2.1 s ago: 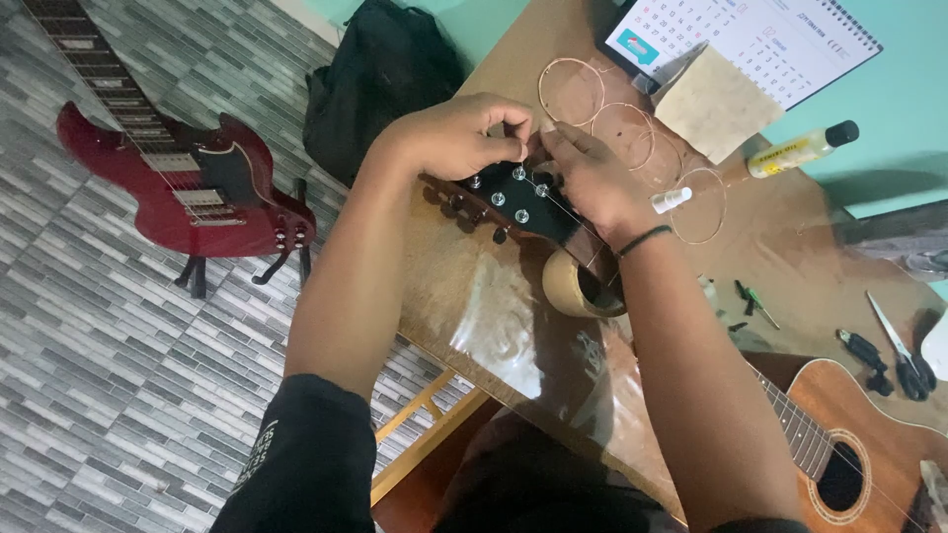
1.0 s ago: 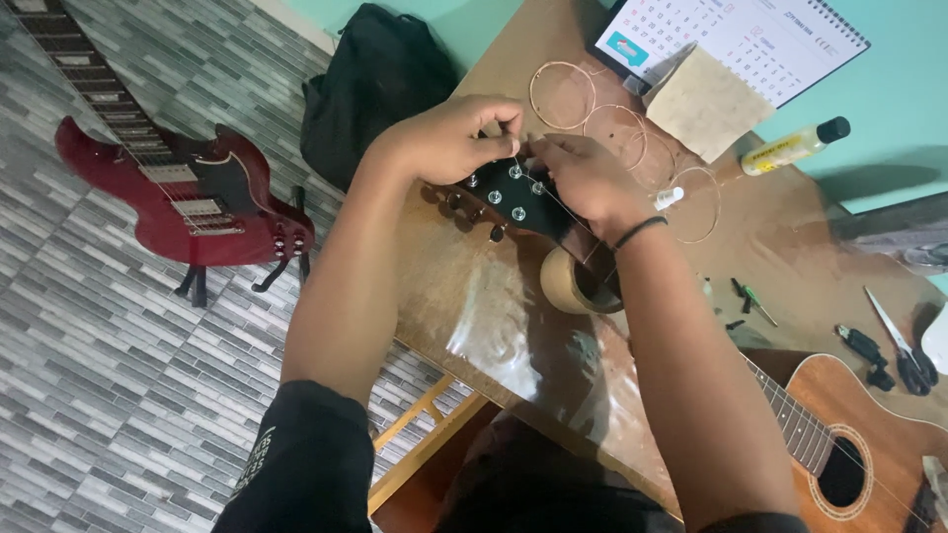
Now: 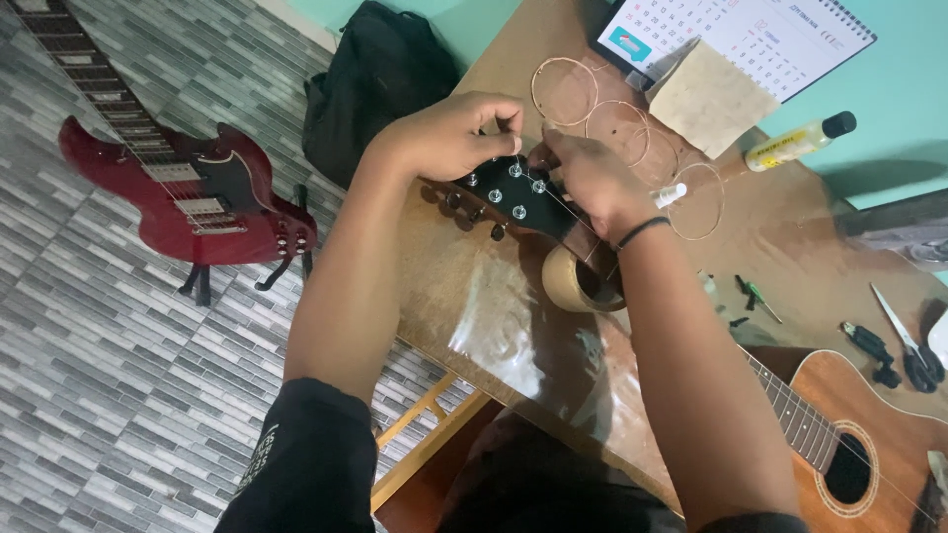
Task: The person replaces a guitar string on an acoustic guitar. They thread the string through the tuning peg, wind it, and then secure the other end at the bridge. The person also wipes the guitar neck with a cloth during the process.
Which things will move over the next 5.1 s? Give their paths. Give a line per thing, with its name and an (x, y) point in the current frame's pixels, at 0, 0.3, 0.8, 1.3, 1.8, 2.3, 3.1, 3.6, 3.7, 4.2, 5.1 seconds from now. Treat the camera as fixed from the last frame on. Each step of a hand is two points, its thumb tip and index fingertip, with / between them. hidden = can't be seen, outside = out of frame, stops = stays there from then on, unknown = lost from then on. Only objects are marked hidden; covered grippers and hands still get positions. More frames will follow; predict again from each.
left hand: (518, 142)/(502, 149) (519, 144)/(497, 148) (522, 144)/(505, 153) (523, 143)/(504, 154) (521, 145)/(506, 154) (521, 145)/(504, 151) (521, 139)/(508, 156) (523, 146)/(518, 160) (523, 146)/(518, 160) (524, 149)/(509, 155) (524, 148)/(515, 162)
right hand: (550, 122)/(530, 166) (536, 127)/(527, 168) (541, 123)/(526, 158) (529, 159)/(512, 171) (529, 138)/(537, 172) (537, 134)/(522, 158) (531, 157)/(532, 162) (531, 127)/(529, 165) (528, 140)/(538, 161) (528, 150)/(513, 169) (516, 164)/(525, 166)

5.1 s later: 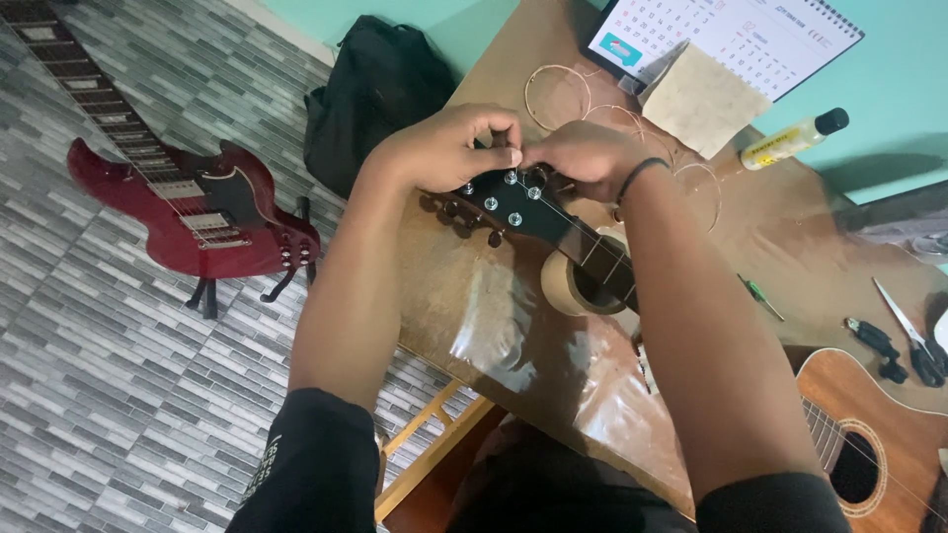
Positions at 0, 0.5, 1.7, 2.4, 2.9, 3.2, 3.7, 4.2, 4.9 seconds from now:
right hand: (514, 170)/(523, 172) (504, 163)/(515, 160) (504, 161)/(529, 168) (519, 167)/(510, 158) (506, 177)/(523, 176) (519, 171)/(519, 167) (526, 166)/(531, 176) (524, 172)/(518, 155) (521, 168)/(528, 176)

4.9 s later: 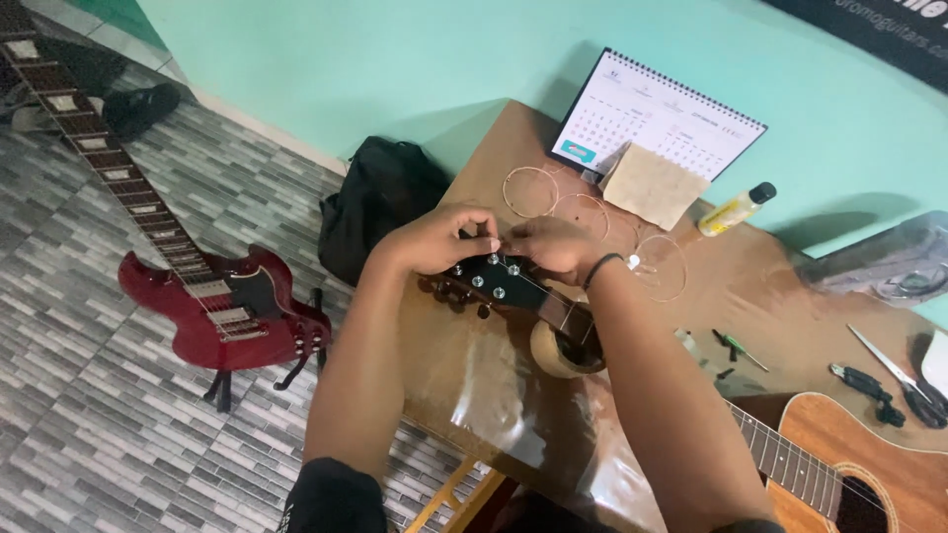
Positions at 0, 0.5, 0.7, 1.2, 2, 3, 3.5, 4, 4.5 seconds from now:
right hand: (501, 253)/(508, 259) (500, 247)/(499, 254) (499, 244)/(507, 252) (502, 254)/(497, 244) (493, 238)/(500, 245) (488, 244)/(492, 241) (497, 253)/(506, 259) stops

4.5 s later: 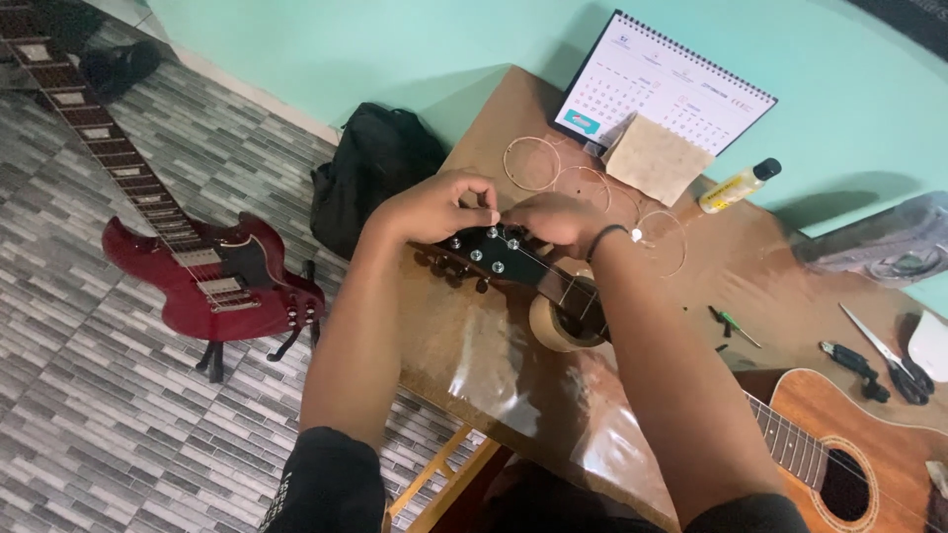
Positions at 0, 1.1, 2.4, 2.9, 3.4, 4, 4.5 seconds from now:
right hand: (506, 226)/(505, 224) (498, 216)/(501, 210) (487, 219)/(499, 223) (502, 245)/(507, 235) (491, 236)/(506, 231) (505, 226)/(516, 229) (506, 227)/(499, 224)

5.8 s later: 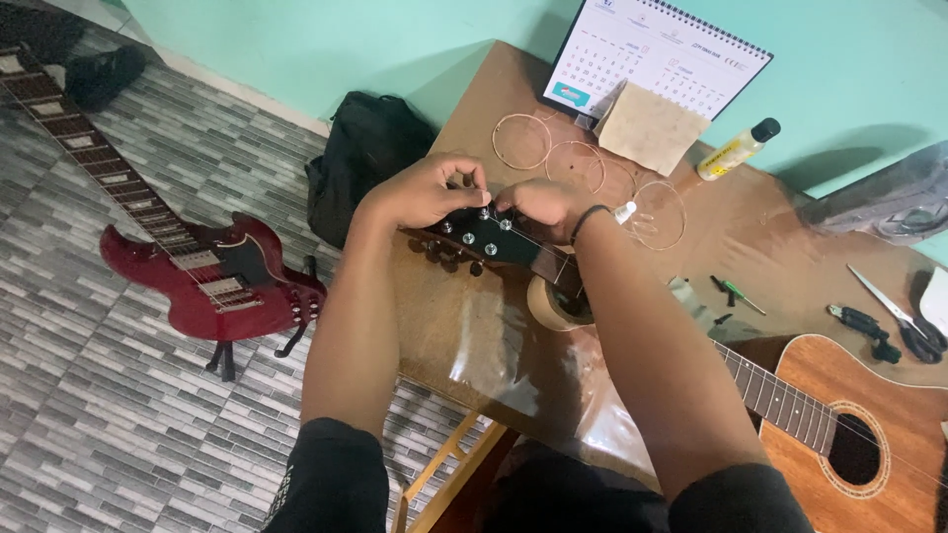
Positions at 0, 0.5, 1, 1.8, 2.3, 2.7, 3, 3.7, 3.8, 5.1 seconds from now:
left hand: (497, 199)/(473, 206) (495, 200)/(468, 208) (470, 174)/(468, 182) (474, 175)/(471, 198) (477, 185)/(475, 207) (482, 183)/(483, 204) (483, 183)/(483, 202) (476, 185)/(480, 202) (481, 185)/(486, 203) (498, 183)/(489, 192)
right hand: (500, 200)/(510, 205) (504, 211)/(499, 209) (490, 191)/(500, 200) (497, 194)/(505, 204) (516, 237)/(530, 243) (516, 229)/(509, 228) (509, 208)/(520, 228) (501, 221)/(523, 232) (501, 216)/(516, 231) (511, 207)/(510, 217)

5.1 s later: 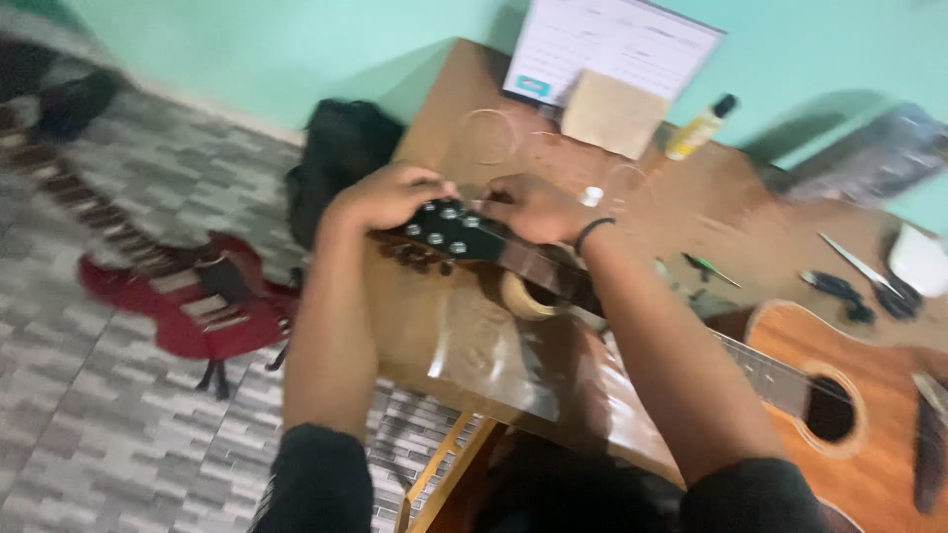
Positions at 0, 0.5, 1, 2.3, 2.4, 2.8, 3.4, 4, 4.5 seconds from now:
left hand: (465, 180)/(460, 189) (592, 253)/(579, 233) (769, 402)/(759, 346) (742, 384)/(723, 333) (728, 381)/(704, 333) (671, 364)/(649, 312) (649, 357)/(638, 291) (662, 362)/(645, 304) (658, 364)/(633, 292)
right hand: (481, 202)/(482, 213) (678, 345)/(681, 306) (822, 405)/(838, 384) (879, 440)/(882, 414) (867, 439)/(874, 421) (793, 401)/(801, 372) (732, 377)/(736, 362) (744, 385)/(751, 363) (722, 375)/(734, 335)

